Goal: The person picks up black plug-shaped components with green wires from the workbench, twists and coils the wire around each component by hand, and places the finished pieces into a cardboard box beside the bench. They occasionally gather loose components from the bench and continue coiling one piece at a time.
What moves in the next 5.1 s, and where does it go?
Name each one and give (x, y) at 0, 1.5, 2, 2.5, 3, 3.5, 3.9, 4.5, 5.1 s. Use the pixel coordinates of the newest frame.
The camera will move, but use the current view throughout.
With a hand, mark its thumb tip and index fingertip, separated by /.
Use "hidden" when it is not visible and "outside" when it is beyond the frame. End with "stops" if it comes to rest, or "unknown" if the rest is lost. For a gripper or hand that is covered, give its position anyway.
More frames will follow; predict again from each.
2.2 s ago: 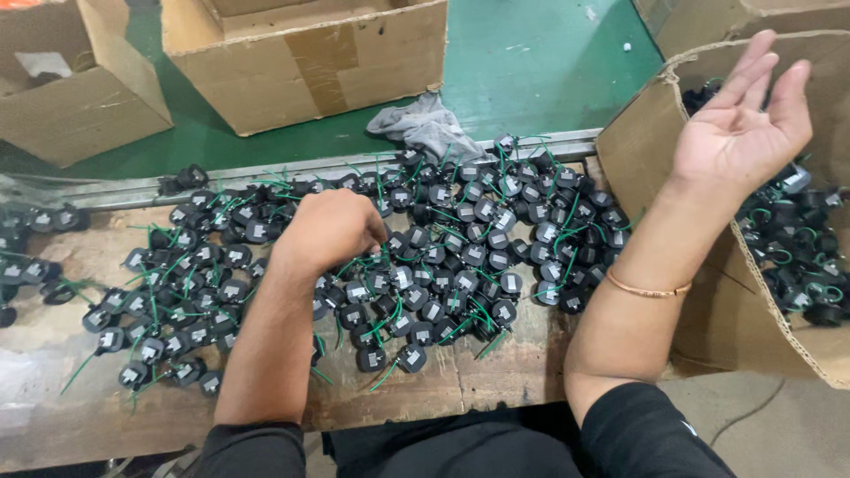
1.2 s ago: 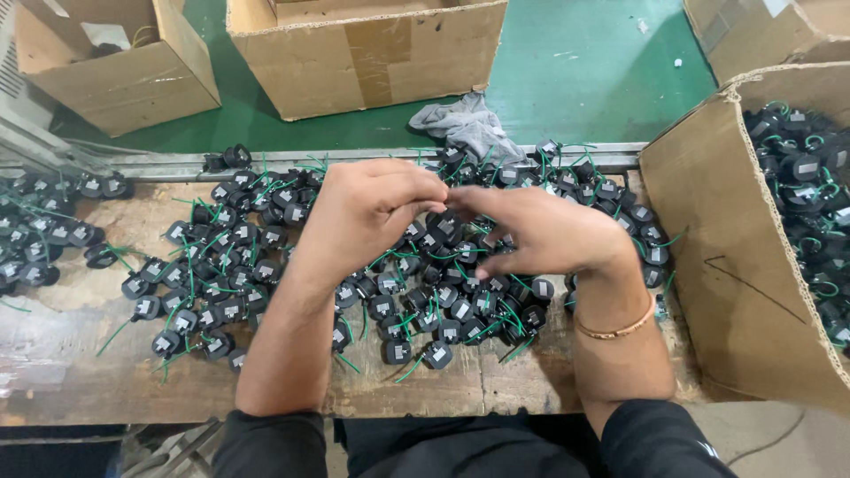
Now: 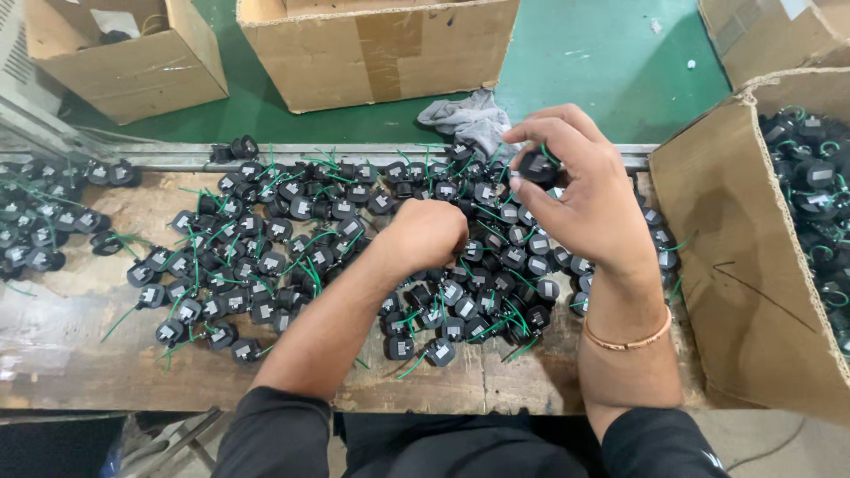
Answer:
black plug component with green wire: hidden (556, 157) (590, 145) hidden hidden hidden hidden hidden hidden
black plug component with green wire: hidden hidden hidden (459, 221) (469, 227) (487, 224) (731, 142) hidden hidden
left hand: (445, 272)/(457, 250) (443, 214)/(435, 199) (433, 182)/(436, 175) (447, 178)/(445, 162) (489, 210)/(474, 180) (491, 216)/(472, 203) (481, 222)/(454, 195) (459, 219)/(449, 207) (485, 185)/(484, 175)
right hand: (520, 183)/(513, 135) (528, 181)/(530, 126) (547, 164)/(545, 123) (457, 251)/(448, 215) (468, 255)/(462, 221) (488, 239)/(486, 210) (654, 184)/(667, 164) (706, 165)/(737, 130) (470, 226)/(452, 175)

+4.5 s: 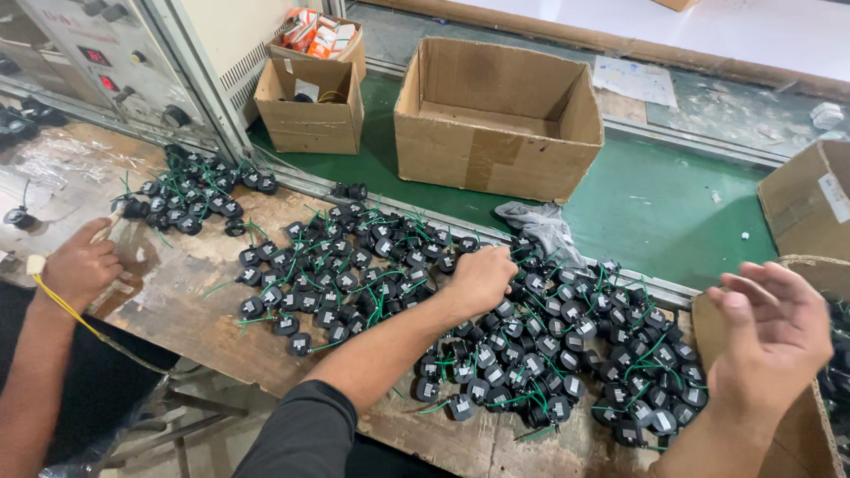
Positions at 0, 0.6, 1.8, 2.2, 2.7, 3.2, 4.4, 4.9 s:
black plug component with green wire: hidden (545, 276) (622, 266) hidden hidden hidden hidden hidden
black plug component with green wire: hidden hidden hidden hidden (531, 276) (574, 259) hidden hidden
black plug component with green wire: hidden hidden hidden hidden hidden hidden (547, 280) (565, 276)
left hand: (510, 294)/(505, 281) (546, 259)/(549, 249) (523, 273)/(524, 270) (537, 255)/(549, 242) (546, 275)/(549, 244) (482, 242)/(483, 242) (504, 259)/(487, 232) (490, 257)/(490, 249)
right hand: (730, 300)/(759, 279) (523, 292)/(520, 248) (605, 268)/(605, 230) (517, 313)/(528, 273) (523, 298)/(527, 275) (556, 271)/(557, 229) (521, 297)/(539, 276) (524, 280)/(530, 246)

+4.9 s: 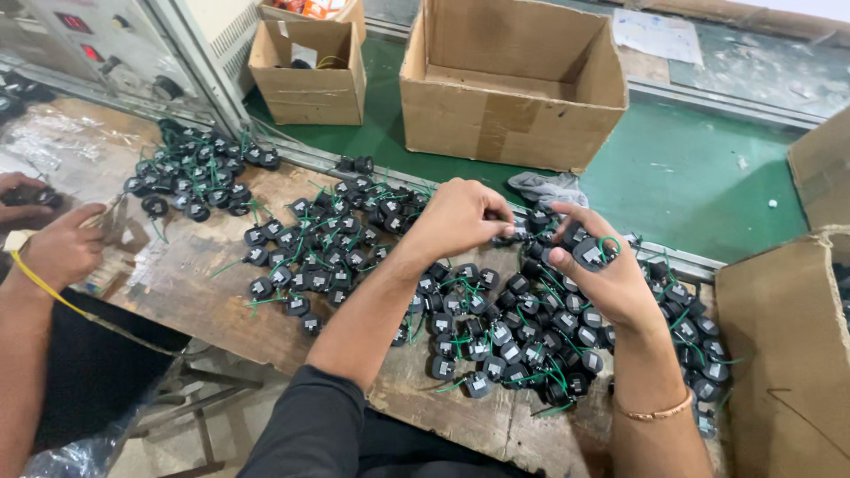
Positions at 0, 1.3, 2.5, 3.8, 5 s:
pile of black components with green wires: (332, 252) (359, 261) (393, 256) (399, 265) (396, 252)
left hand: (508, 234)/(508, 225) (410, 326)/(398, 298) (481, 291)/(482, 239) (377, 328)/(361, 304) (564, 289)/(579, 277)
right hand: (547, 258)/(553, 222) (798, 362)/(848, 343) (451, 374)/(440, 343) (437, 377)/(428, 356) (534, 328)/(546, 297)

